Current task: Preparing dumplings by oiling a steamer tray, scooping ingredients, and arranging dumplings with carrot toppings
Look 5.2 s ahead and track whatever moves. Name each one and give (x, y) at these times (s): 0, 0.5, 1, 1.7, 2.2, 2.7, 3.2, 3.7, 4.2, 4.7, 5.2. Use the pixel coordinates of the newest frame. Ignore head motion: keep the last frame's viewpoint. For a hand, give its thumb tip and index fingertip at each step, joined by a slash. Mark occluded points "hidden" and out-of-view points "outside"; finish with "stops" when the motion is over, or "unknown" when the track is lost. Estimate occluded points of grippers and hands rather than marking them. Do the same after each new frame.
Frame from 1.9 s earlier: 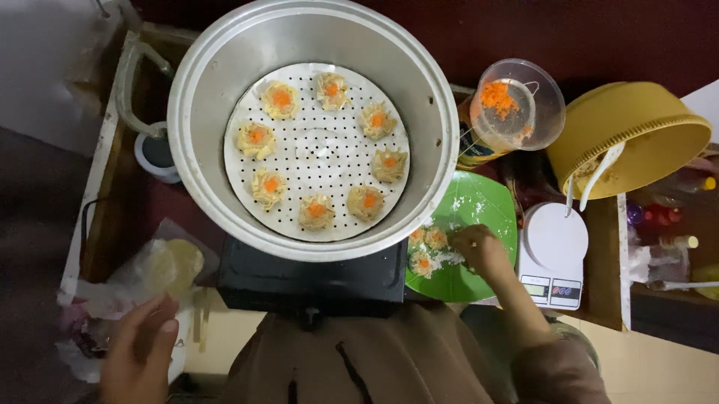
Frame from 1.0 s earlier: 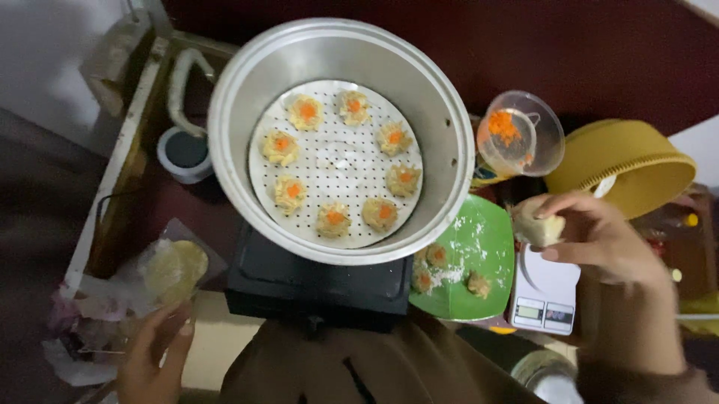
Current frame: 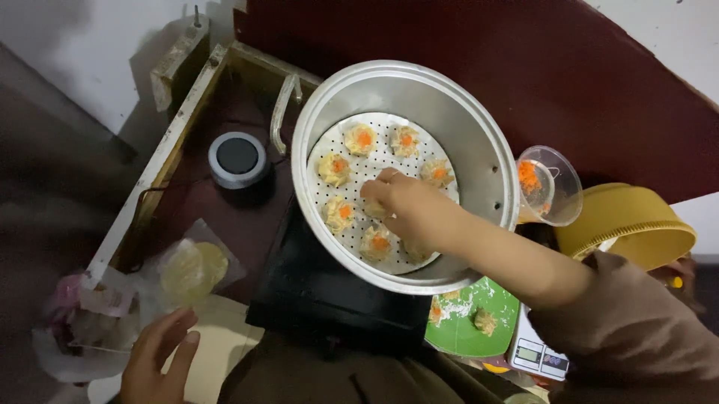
pinch of grated carrot: hidden hidden hidden hidden hidden hidden hidden hidden hidden (530, 180) (582, 257)
left hand: (192, 333)/(189, 309) (194, 332)/(191, 309) (192, 333)/(189, 309) (193, 333)/(190, 309) (193, 334)/(190, 311) (190, 324)/(186, 298) (218, 313)/(212, 288) (226, 316)/(221, 293) (195, 317)/(186, 296) (127, 322)/(130, 291) (171, 332)/(171, 305)
right hand: (392, 216)/(366, 201) (384, 219)/(374, 212) (378, 221)/(365, 210) (369, 223)/(369, 192) (363, 216)/(372, 207) (529, 285)/(528, 267) (473, 333)/(473, 307) (497, 304)/(501, 289) (531, 191)/(531, 178) (531, 184)/(529, 185) (564, 257)/(563, 255)

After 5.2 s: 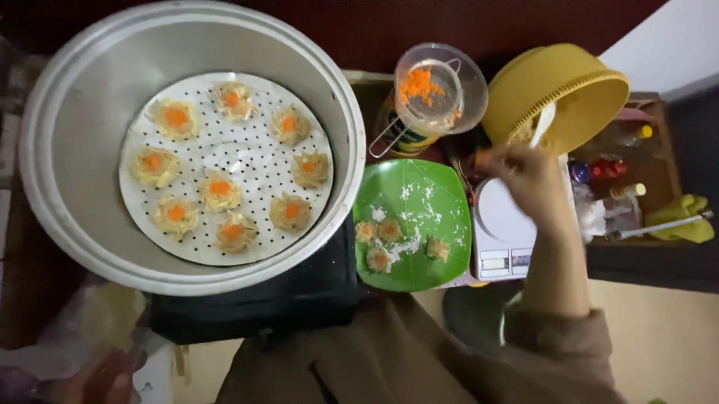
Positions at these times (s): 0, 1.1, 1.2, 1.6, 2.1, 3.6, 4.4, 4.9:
pinch of grated carrot: (480, 160) (446, 252) (445, 252) (440, 253) (440, 253) hidden (439, 250) hidden
left hand: (123, 376)/(117, 350) (125, 360)/(114, 335) (126, 358)/(116, 333) (129, 356)/(118, 329) (127, 363)/(116, 336) (133, 359)/(121, 333) (131, 363)/(119, 336) (132, 359)/(128, 337)
right hand: (478, 163)/(478, 161) (453, 252)/(452, 257) (452, 252)/(450, 254) (501, 162)/(502, 168) (518, 136)/(506, 120) (451, 280)/(441, 250) (434, 269)/(446, 234) (434, 260)/(428, 248)

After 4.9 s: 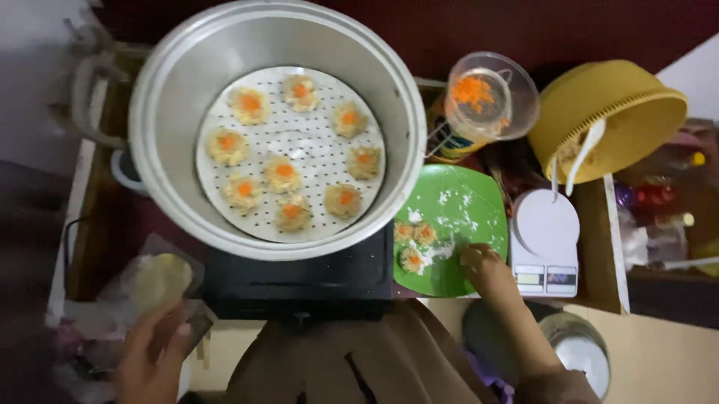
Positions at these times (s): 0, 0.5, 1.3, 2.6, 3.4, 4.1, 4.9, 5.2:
pleated yellow dumpling: (469, 258) (421, 224) (289, 129) (277, 132) stops
beige dumpling with carrot topping: (425, 233) (425, 233) (425, 233) (425, 233) (423, 232) (537, 156) (309, 130) (315, 130)
left hand: (184, 322)/(180, 302) (183, 318)/(185, 293) (162, 341)/(160, 320) (164, 321)/(156, 298) (170, 336)/(159, 310) (173, 327)/(168, 306) (161, 330)/(157, 308) (160, 324)/(156, 303)
right hand: (466, 268)/(461, 255) (478, 256)/(475, 243) (280, 152)/(276, 138) (425, 251)/(421, 218) (420, 241)/(414, 230) (528, 176)/(534, 139) (319, 143)/(316, 131) (308, 131)/(299, 93)

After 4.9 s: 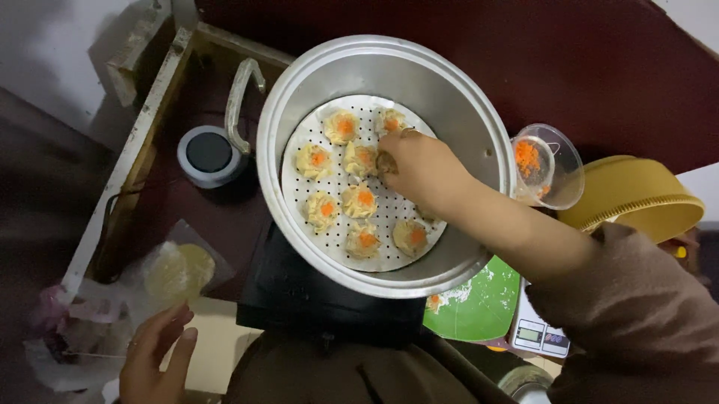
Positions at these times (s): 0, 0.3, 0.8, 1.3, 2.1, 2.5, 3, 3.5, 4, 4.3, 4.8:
beige dumpling with carrot topping: hidden hidden hidden (430, 266) (589, 236) (404, 198) (393, 202) hidden hidden hidden (395, 205)
left hand: (189, 329)/(184, 304) (192, 324)/(186, 299) (206, 315)/(200, 292) (217, 329)/(216, 298) (209, 329)/(209, 300) (195, 331)/(192, 305) (196, 326)/(194, 299) (197, 317)/(197, 290) (189, 320)/(188, 293) (188, 320)/(186, 294) (183, 323)/(181, 296)
right hand: (394, 175)/(390, 163) (411, 171)/(406, 133) (446, 301)/(450, 271) (421, 272)/(419, 257) (573, 262)/(588, 218) (403, 213)/(398, 202) (389, 208)/(400, 205) (338, 236)/(325, 200) (322, 214)/(312, 207) (340, 202)/(311, 183) (329, 180)/(304, 167)

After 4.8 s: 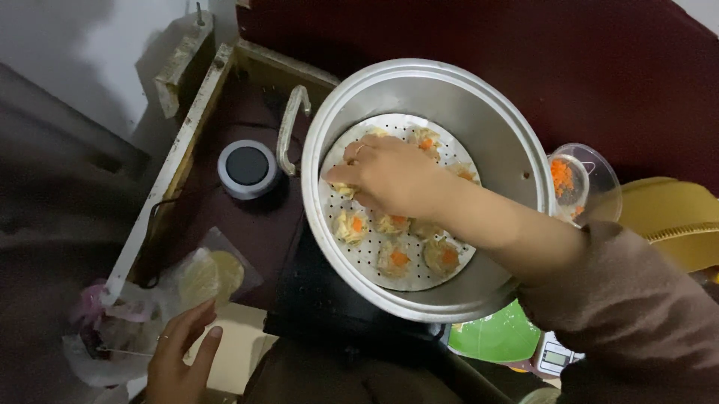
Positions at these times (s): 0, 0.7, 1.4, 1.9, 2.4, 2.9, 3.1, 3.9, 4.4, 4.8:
yellow dumpling with carrot topping: (352, 226) (352, 226) (345, 227) (338, 212) (347, 213) stops
yellow dumpling with carrot topping: (395, 259) (395, 259) (395, 259) (395, 259) (395, 259) (395, 259) (395, 259) (386, 252) (376, 256) (376, 254)
right hand: (361, 195)/(337, 182) (363, 169)/(341, 144) (356, 242)/(342, 222) (345, 225)/(337, 201) (389, 188)/(361, 181) (379, 216)/(335, 201) (381, 215)/(340, 190) (405, 251)/(376, 261) (380, 264)/(357, 238) (471, 266)/(429, 248)

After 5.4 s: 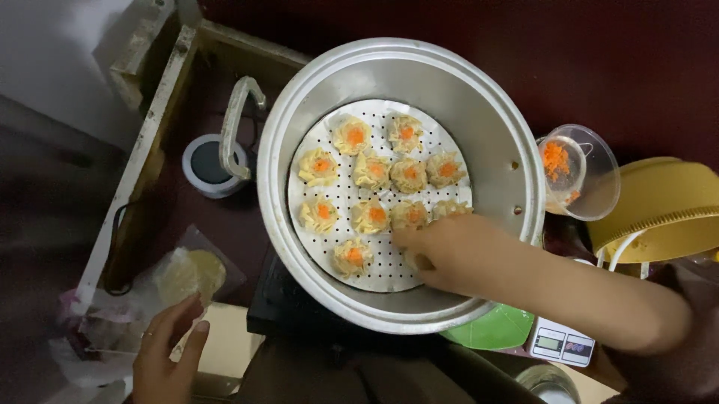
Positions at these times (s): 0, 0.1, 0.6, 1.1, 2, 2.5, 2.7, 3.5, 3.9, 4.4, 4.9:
pale dumpling with carrot topping: hidden hidden hidden hidden hidden (440, 313) (440, 310) (562, 269) (444, 251) stops
tan dumpling with carrot topping: (421, 258) (420, 258) (414, 260) (421, 256) (400, 263) stops
left hand: (200, 322)/(198, 294) (201, 322)/(198, 295) (202, 319)/(199, 293) (200, 324)/(196, 297) (193, 324)/(188, 300) (210, 324)/(205, 297) (207, 329)/(204, 298) (215, 325)/(213, 299) (201, 335)/(199, 308) (202, 329)/(200, 303) (202, 319)/(198, 293)
right hand: (424, 271)/(401, 247) (423, 270)/(409, 249) (414, 280)/(397, 247) (425, 277)/(408, 253) (547, 307)/(539, 273) (438, 325)/(435, 294) (440, 318)/(431, 300) (566, 308)/(552, 259) (443, 269)/(425, 260) (467, 233)/(442, 224) (462, 237)/(432, 213)

